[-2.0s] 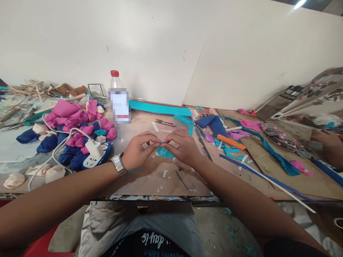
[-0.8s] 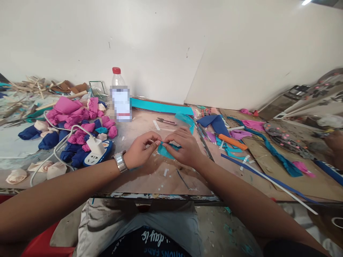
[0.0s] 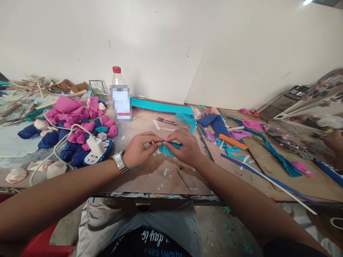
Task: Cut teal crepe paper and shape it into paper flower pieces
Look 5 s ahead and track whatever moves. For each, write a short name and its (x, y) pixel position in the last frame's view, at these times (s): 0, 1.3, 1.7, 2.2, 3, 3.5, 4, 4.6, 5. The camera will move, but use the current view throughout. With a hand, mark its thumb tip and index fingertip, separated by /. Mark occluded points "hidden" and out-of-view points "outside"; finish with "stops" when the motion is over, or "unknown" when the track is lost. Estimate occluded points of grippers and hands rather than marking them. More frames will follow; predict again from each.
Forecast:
left hand: (162, 143)/(166, 143) (159, 149)/(163, 148) (162, 143)/(160, 148) (163, 145)/(162, 143) (163, 138)/(162, 143) (162, 137)/(163, 141) (164, 141)/(163, 146) (166, 148)/(164, 148) (165, 147)/(164, 149)
right hand: (164, 142)/(167, 143) (165, 140)/(162, 141) (164, 142)/(162, 142) (163, 143)/(160, 142) (166, 140)/(161, 135) (165, 141)/(161, 135) (163, 143)/(164, 142) stops

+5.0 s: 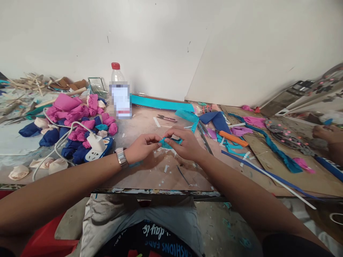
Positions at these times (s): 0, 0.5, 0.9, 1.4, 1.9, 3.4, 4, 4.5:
left hand: (165, 144)/(164, 145) (165, 141)/(163, 143) (164, 140)/(162, 141) (164, 139)/(161, 140) (163, 139)/(163, 140) (162, 137)/(162, 135) (163, 140)/(162, 138) (164, 144)/(164, 138)

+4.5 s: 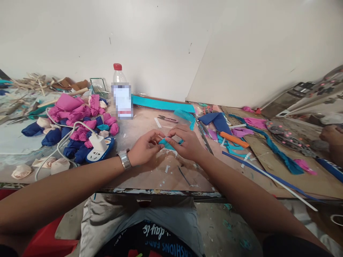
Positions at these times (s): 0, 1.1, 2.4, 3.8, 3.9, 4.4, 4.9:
left hand: (165, 145)/(165, 139) (165, 146)/(167, 150) (165, 143)/(166, 143) (164, 140)/(161, 137) (164, 140)/(162, 137) (164, 140)/(162, 136) (164, 139)/(162, 134)
right hand: (166, 139)/(169, 140) (165, 143)/(168, 144) (163, 148)/(169, 144) (164, 140)/(167, 140) stops

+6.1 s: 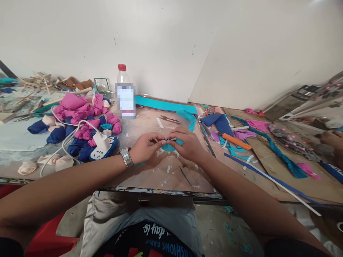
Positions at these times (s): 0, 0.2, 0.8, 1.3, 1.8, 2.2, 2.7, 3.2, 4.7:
left hand: (167, 141)/(167, 143) (166, 139)/(166, 143) (167, 139)/(166, 144) (169, 143)/(166, 145) (165, 144)/(166, 145) (167, 143)/(166, 143) (158, 148)/(162, 147) (167, 141)/(167, 140) (167, 138)/(166, 140)

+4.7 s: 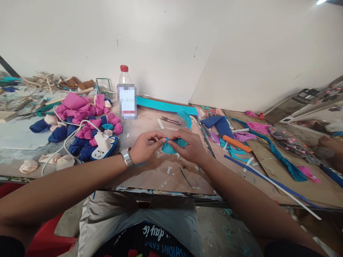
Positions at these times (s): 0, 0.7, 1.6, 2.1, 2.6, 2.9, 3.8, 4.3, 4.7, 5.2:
left hand: (168, 139)/(167, 141) (168, 141)/(166, 141) (168, 143)/(167, 140) (168, 141)/(166, 138) (168, 140)/(165, 139) (168, 144)/(165, 137) (163, 147)/(167, 141) (164, 142)/(166, 141) (167, 142)/(169, 141) (166, 139)/(167, 138)

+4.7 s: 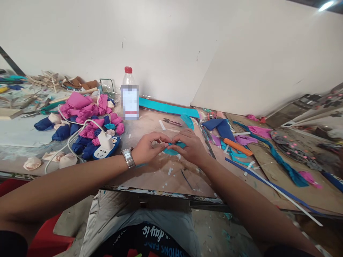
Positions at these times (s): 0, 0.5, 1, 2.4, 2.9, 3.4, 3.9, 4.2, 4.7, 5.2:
left hand: (169, 144)/(171, 143) (168, 140)/(169, 139) (169, 142)/(169, 140) (169, 143)/(170, 135) (169, 143)/(171, 136) (168, 143)/(169, 138) (169, 145)/(171, 136) (163, 149)/(171, 138) (170, 142)/(169, 136) (170, 142)/(169, 137)
right hand: (167, 148)/(173, 145) (171, 142)/(173, 143) (170, 143)/(172, 144) (168, 144)/(171, 141) (169, 145)/(169, 142) (168, 145)/(168, 142) (170, 144)/(168, 141) (173, 141)/(172, 139) (170, 142)/(170, 140) (169, 143)/(169, 141)

